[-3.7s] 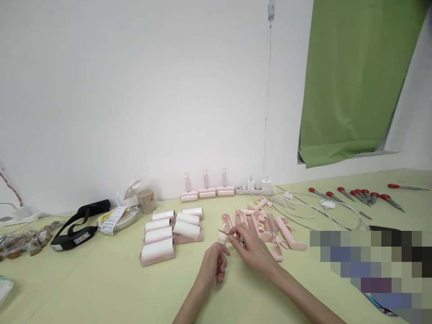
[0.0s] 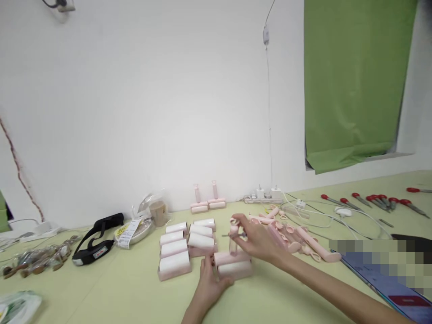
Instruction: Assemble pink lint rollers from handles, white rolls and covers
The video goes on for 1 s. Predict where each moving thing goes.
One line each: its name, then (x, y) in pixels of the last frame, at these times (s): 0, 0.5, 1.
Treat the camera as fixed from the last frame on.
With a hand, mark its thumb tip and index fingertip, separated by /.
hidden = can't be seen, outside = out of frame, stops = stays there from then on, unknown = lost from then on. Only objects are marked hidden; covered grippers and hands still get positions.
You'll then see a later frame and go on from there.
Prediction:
thin metal tool: (232, 236) (240, 243) (249, 251)
assembled pink lint roller: (233, 261) (234, 251) (238, 280)
left hand: (230, 282)/(217, 256) (222, 233)/(237, 243) (246, 260)/(239, 251)
right hand: (236, 235)/(232, 223) (271, 230)/(270, 216) (258, 254)/(254, 258)

